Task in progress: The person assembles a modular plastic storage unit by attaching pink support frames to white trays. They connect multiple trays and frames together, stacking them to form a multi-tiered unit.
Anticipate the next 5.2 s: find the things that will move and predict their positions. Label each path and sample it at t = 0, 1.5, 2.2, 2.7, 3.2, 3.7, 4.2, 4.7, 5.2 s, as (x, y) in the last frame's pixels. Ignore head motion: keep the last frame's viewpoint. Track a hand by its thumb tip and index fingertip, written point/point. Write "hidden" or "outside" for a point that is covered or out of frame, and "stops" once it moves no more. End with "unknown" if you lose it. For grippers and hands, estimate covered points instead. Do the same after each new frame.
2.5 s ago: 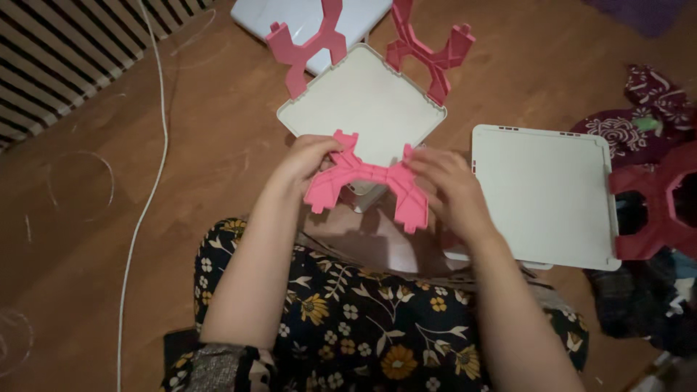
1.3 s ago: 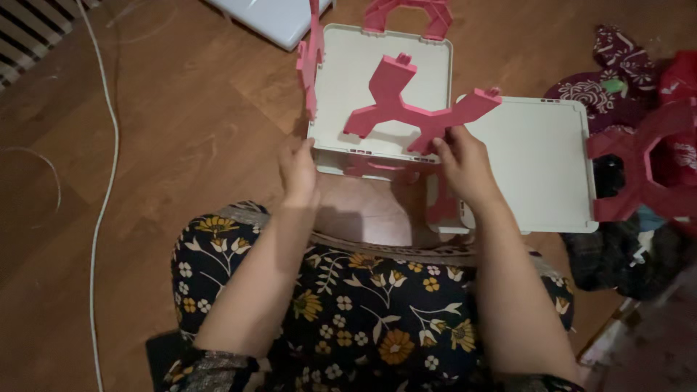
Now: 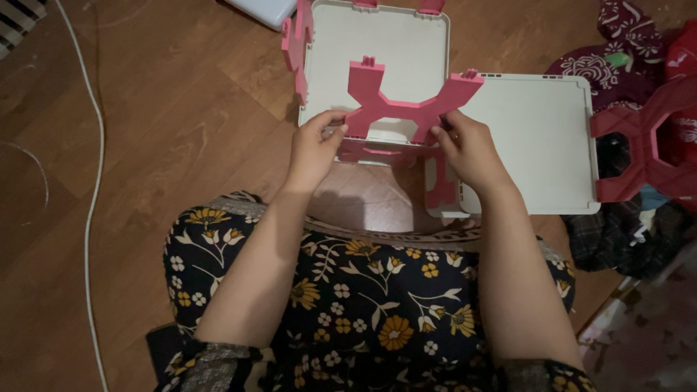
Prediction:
pink X-shaped support frame: (401, 111) (382, 112) (366, 84) (362, 73) (341, 65) (321, 69) (313, 77) stops
white tray stack with pink uprights: (376, 65) (376, 65) (379, 39) (368, 38) (370, 43) (353, 41) stops
two-tier white tray unit: (525, 142) (525, 142) (536, 141) (525, 139) (525, 139) (522, 138) (510, 109) (534, 111) (555, 107)
pink X-shaped support frame: (640, 150) (640, 150) (672, 146) (645, 137) (645, 137) (649, 143) (610, 31) (595, 16) (559, 22)
left hand: (345, 126)/(347, 114) (363, 132)/(358, 122) (327, 97)/(308, 74) (392, 114)/(307, 67) (361, 101)/(292, 63) (371, 123)/(358, 122) (412, 160)/(408, 150) (416, 172)/(413, 170) (428, 174)/(421, 168)
right hand: (435, 129)/(436, 121) (426, 43)/(409, 72) (604, 147)/(585, 151) (385, 191)/(386, 179) (412, 201)/(423, 199) (521, 165)/(532, 176) (582, 146)/(606, 130) (451, 157)/(475, 105) (510, 140)/(512, 130)

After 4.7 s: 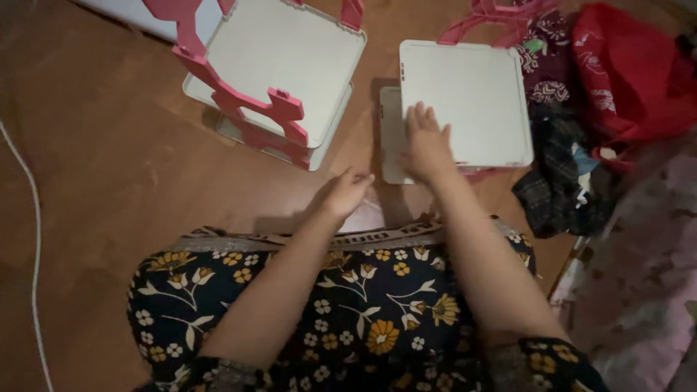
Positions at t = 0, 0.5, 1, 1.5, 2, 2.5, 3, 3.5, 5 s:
two-tier white tray unit: (465, 103) (482, 97) (470, 117) (472, 118) (460, 136) (464, 135) (470, 142) (472, 138) (444, 96)
pink X-shaped support frame: (495, 15) (468, 23) (441, 58) (441, 56) (428, 65) (428, 67) (436, 76) (436, 75) (473, 141)
left hand: (372, 176)/(369, 174) (383, 176)/(376, 172) (374, 180)/(367, 178) (371, 159)/(367, 158) (395, 135)/(381, 108) (416, 99)/(414, 101) (421, 128)/(407, 101) (418, 132)/(399, 105) (412, 158)/(407, 126)
right hand: (401, 156)/(412, 105) (450, 132)/(450, 123) (466, 179)/(467, 173) (404, 100)/(441, 55) (400, 96)/(414, 81) (414, 86)/(411, 75) (424, 90)/(409, 94) (424, 87)/(414, 78) (421, 160)/(445, 153)

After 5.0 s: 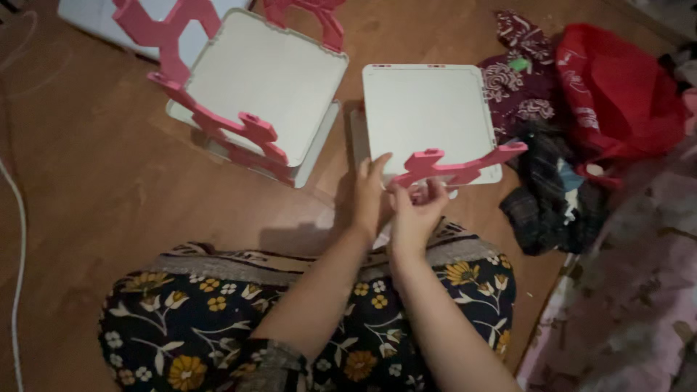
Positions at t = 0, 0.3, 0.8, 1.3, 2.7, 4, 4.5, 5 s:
two-tier white tray unit: (429, 120) (437, 118) (436, 126) (417, 121) (444, 123) (433, 135) (411, 119) (408, 103)
pink X-shaped support frame: (452, 170) (464, 165) (470, 161) (473, 162) (403, 145) (597, 150) (539, 156) (516, 161)
left hand: (395, 181)/(391, 150) (384, 176)/(389, 152) (394, 180)/(408, 159) (403, 190)/(422, 162) (399, 192)/(339, 141) (390, 179)/(371, 167) (401, 169)/(382, 167) (358, 119)/(368, 122)
right hand: (402, 185)/(429, 179) (401, 160)/(416, 165) (416, 163)/(426, 174) (433, 160)/(422, 169) (402, 163)/(404, 169) (569, 155)/(561, 157) (518, 167)/(508, 177) (493, 180)/(484, 186)

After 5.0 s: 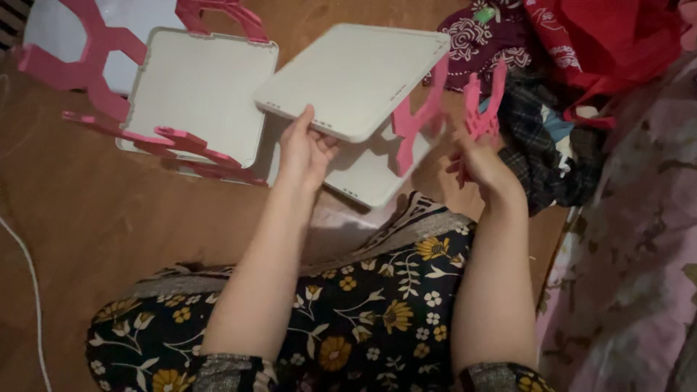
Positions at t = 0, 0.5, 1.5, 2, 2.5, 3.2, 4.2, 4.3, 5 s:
two-tier white tray unit: (353, 81) (372, 87) (372, 86) (361, 57) (379, 73) (386, 85) (385, 85) stops
pink X-shaped support frame: (481, 114) (517, 80) (535, 75) (537, 78) (482, 76) (357, 176) (346, 147) (349, 146) (351, 151)
left hand: (309, 109)/(323, 110) (349, 119)/(353, 121) (365, 132)/(362, 126) (373, 92)/(370, 96) (395, 127)/(388, 125) (325, 162)/(324, 145) (311, 145)/(309, 135) (317, 145)/(317, 136) (319, 142)/(323, 135)
right hand: (462, 139)/(456, 148) (495, 114)/(486, 107) (519, 104)/(503, 98) (524, 106)/(506, 98) (477, 113)/(466, 98) (380, 194)/(383, 178) (414, 146)/(406, 149) (416, 144)/(404, 145) (421, 142)/(406, 150)

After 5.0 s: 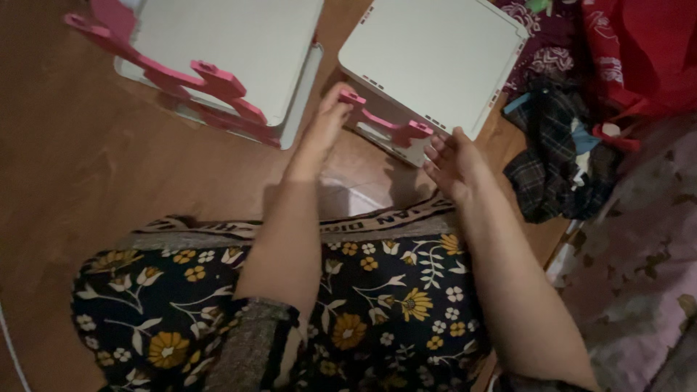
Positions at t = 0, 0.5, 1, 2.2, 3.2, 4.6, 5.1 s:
two-tier white tray unit: (433, 59) (426, 60) (423, 63) (423, 66) (426, 59) (429, 62) (405, 56)
left hand: (347, 106)/(354, 98) (346, 102)/(351, 78) (345, 99)/(347, 74) (374, 119)/(354, 81) (375, 118)/(355, 89) (376, 115)/(353, 83) (367, 128)/(341, 115)
right hand: (458, 129)/(439, 134) (454, 129)/(438, 138) (451, 129)/(436, 138) (449, 133)/(435, 145) (378, 141)/(378, 125) (422, 155)/(426, 141) (379, 145)/(389, 140)

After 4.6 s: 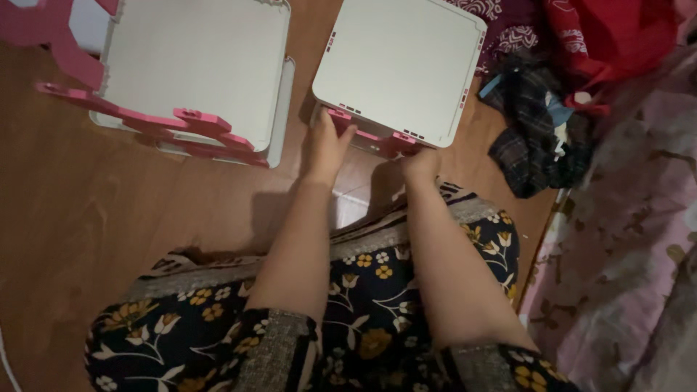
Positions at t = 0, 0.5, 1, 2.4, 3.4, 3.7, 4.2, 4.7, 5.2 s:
two-tier white tray unit: (400, 65) (375, 63) (374, 60) (372, 44) (372, 50) (373, 53) (373, 53) (376, 51) (379, 50)
pink X-shaped support frame: (370, 137) (360, 145) (358, 147) (355, 138) (351, 135) (350, 135) (348, 135) (376, 134) (379, 134)
left hand: (355, 127)/(327, 98) (347, 140)/(320, 130) (351, 140)/(315, 116) (310, 93)/(318, 94) (316, 105)/(321, 107) (316, 107)/(318, 105) (317, 106)/(309, 100) (381, 131)/(391, 114) (382, 132)/(392, 115)
right hand: (406, 154)/(408, 140) (362, 152)/(371, 146) (362, 150)/(370, 144) (372, 130)/(384, 128) (371, 131)/(381, 134) (373, 128)/(385, 128) (369, 133)/(380, 134) (369, 126)/(379, 133) (371, 126)/(382, 127)

